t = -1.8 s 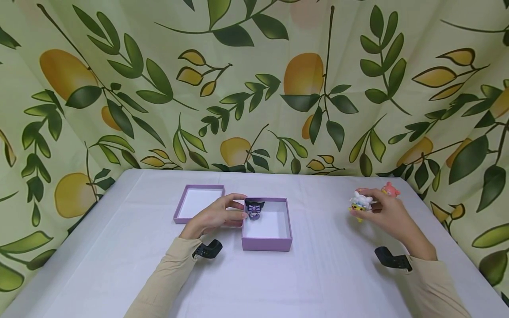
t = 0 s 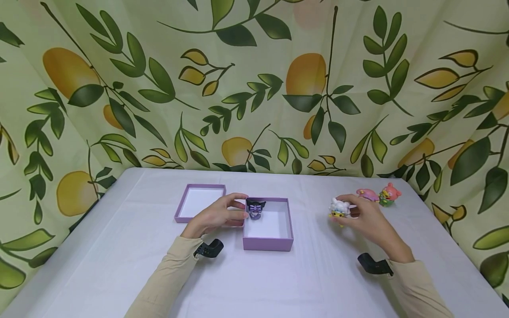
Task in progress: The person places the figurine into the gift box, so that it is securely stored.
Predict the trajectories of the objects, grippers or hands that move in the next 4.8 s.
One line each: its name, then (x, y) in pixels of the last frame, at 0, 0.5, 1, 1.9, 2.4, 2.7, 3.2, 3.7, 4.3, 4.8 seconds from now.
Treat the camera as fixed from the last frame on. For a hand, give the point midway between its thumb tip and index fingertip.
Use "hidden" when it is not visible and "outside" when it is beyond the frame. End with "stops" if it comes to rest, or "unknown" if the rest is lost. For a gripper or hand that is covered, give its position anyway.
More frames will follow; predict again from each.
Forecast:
white and yellow figurine: (340, 209) (335, 210) (328, 209) (313, 200) (307, 198) (303, 196) (295, 196) (287, 197) (282, 200) (278, 204)
right hand: (340, 211) (334, 211) (328, 211) (312, 203) (305, 200) (301, 199) (293, 199) (286, 199) (279, 203) (277, 207)

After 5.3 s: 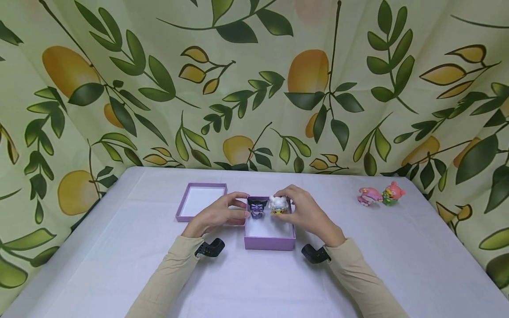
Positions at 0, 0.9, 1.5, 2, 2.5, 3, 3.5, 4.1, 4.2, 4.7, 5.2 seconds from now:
right hand: (276, 209) (276, 213) (276, 215) (276, 215) (277, 214) (277, 213) (281, 206) (290, 199) (292, 198) (302, 192) (313, 187)

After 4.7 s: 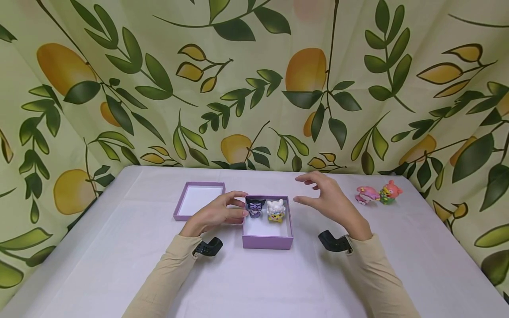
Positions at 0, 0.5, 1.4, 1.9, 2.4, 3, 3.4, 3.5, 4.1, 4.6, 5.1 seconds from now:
right hand: (299, 191) (311, 186) (331, 181) (341, 181) (348, 183) (355, 186) (358, 188) (358, 188) (360, 193) stops

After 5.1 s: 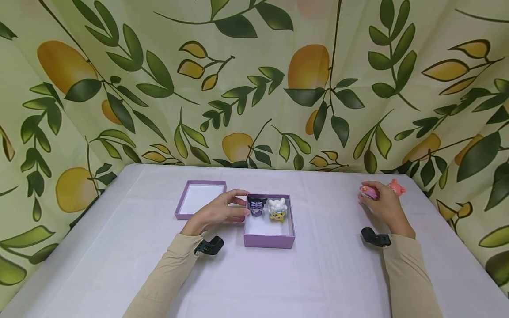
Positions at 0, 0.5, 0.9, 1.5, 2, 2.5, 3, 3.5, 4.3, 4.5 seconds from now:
pink and lilac figurine: (368, 193) (368, 193) (366, 193) (361, 192) (358, 192) (354, 191) (351, 190) (349, 189) (342, 187) (339, 187)
right hand: (366, 192) (367, 193) (363, 193) (358, 192) (354, 192) (351, 191) (349, 191) (347, 190) (339, 188) (336, 188)

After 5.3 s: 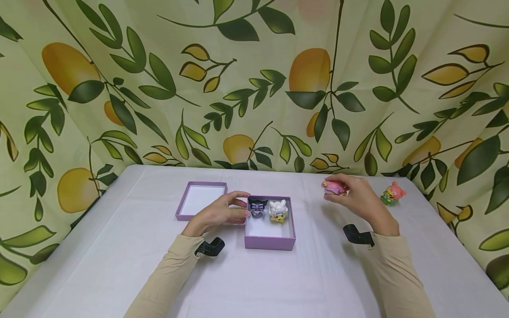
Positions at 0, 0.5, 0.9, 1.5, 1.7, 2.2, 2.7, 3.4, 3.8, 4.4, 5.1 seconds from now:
pink and lilac figurine: (334, 189) (329, 188) (325, 189) (318, 190) (316, 190) (309, 192) (301, 195) (292, 201) (285, 205) (280, 210) (271, 218)
right hand: (330, 190) (327, 190) (323, 192) (315, 193) (312, 193) (305, 194) (296, 199) (286, 205) (280, 209) (274, 214) (264, 222)

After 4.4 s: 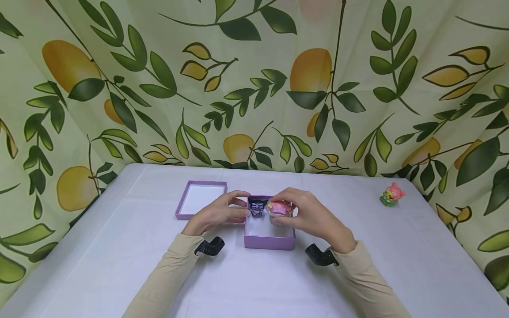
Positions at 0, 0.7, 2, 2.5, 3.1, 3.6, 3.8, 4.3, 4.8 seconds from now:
pink and lilac figurine: (280, 209) (271, 217) (263, 222) (261, 225) stops
right hand: (274, 214) (264, 222) (258, 227) (257, 227) (257, 227) (257, 226) (257, 227) (257, 227) (260, 224)

